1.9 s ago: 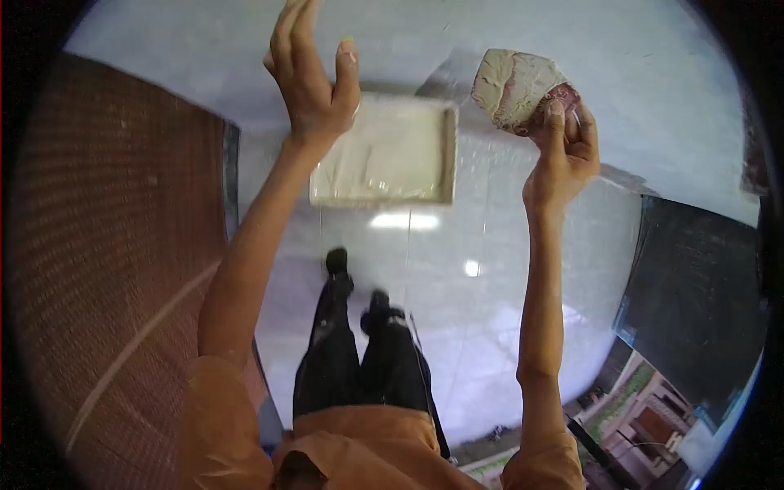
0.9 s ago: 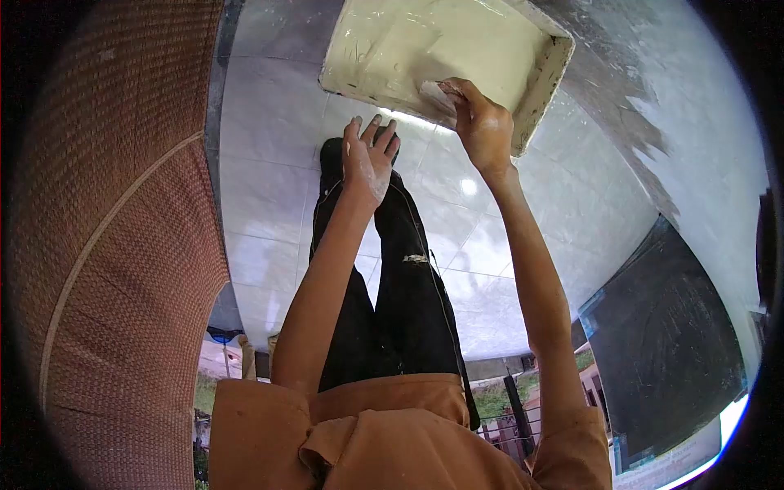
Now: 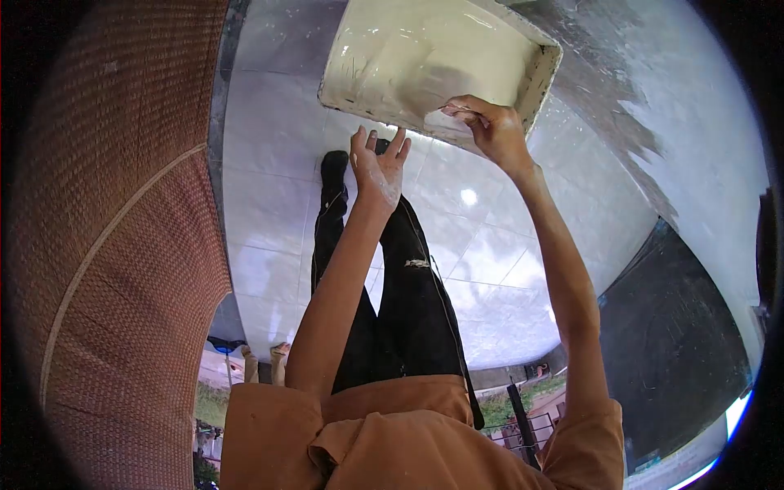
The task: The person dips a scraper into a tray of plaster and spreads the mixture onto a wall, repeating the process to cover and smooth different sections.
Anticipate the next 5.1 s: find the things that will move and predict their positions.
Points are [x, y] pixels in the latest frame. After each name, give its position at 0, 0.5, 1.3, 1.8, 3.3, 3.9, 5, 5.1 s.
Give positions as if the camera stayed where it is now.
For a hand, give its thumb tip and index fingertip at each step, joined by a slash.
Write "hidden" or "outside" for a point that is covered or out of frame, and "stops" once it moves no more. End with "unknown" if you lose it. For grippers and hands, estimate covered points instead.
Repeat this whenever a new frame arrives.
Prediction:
plaster-coated red scraper: [447, 121] [484, 121] hidden hidden hidden hidden hidden hidden
left hand: [358, 126]/[364, 130] [325, 105]/[331, 92] unknown
right hand: [464, 114]/[453, 101] [512, 133]/[512, 102] unknown

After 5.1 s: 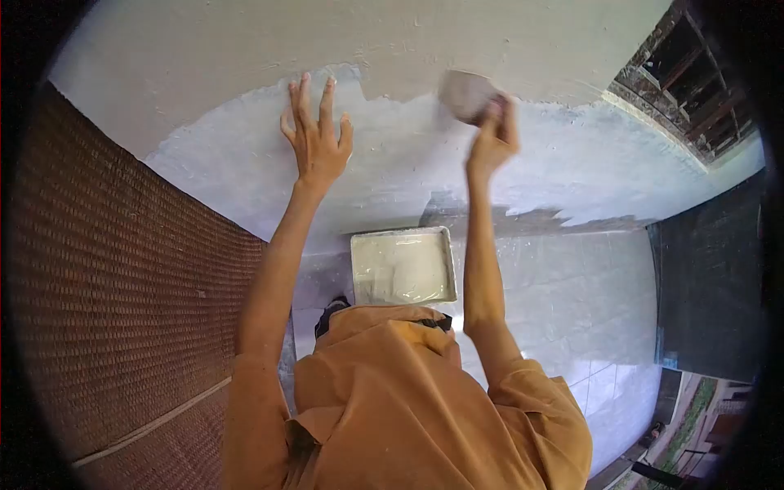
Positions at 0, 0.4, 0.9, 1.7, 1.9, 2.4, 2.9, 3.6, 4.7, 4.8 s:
plaster-coated red scraper: [472, 98] [449, 87] [461, 76] [512, 93] [408, 91] [424, 89] [467, 147] [394, 295] [377, 300] [380, 296]
left hand: [347, 118]/[330, 80] [348, 113]/[334, 75] [337, 116]/[325, 78] [347, 114]/[332, 76] [350, 110]/[335, 71] [357, 110]/[344, 70] [348, 159]/[330, 126] [358, 315]/[360, 316] [364, 320]/[367, 323] [364, 321]/[367, 324]
right hand: [491, 105]/[497, 95] [471, 93]/[477, 80] [483, 83]/[488, 69] [531, 105]/[537, 95] [431, 94]/[438, 80] [462, 95]/[469, 83] [489, 154]/[491, 142] [400, 291]/[396, 285] [379, 293]/[373, 291] [381, 287]/[376, 284]

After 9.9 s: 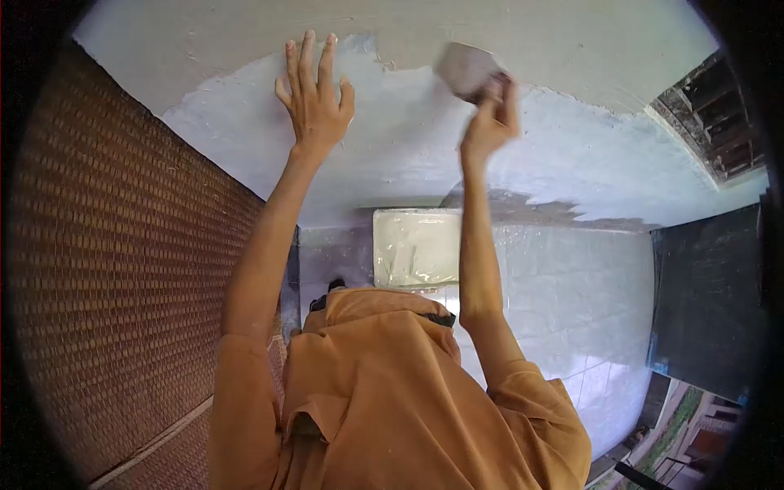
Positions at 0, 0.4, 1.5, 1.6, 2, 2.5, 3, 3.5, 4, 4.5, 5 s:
plaster-coated red scraper: [472, 73] [469, 76] [506, 83] [445, 75] [423, 59] [411, 47] [423, 67] [442, 66] [451, 74] [481, 57] [514, 70]
right hand: [484, 82]/[494, 69] [489, 87]/[501, 74] [526, 97]/[533, 86] [467, 84]/[478, 70] [451, 66]/[466, 49] [450, 55]/[458, 40] [449, 71]/[455, 59] [463, 74]/[475, 61] [476, 80]/[483, 69] [505, 70]/[511, 57] [531, 83]/[535, 71]

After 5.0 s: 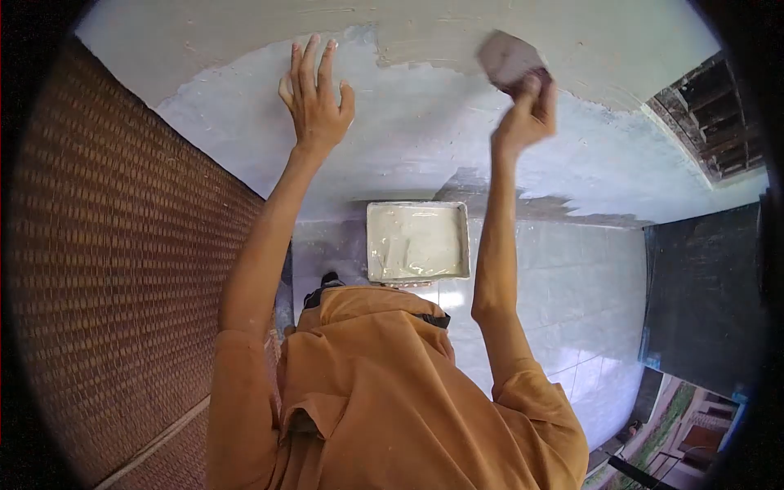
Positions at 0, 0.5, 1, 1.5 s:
plaster-coated red scraper: [513, 65] [522, 88] [517, 84] [457, 214]
left hand: [345, 83]/[334, 43] [351, 92]/[336, 51] [363, 101]/[344, 56] [360, 218]/[335, 193]
right hand: [530, 78]/[535, 67] [530, 97]/[531, 84] [537, 96]/[543, 87] [472, 215]/[476, 206]

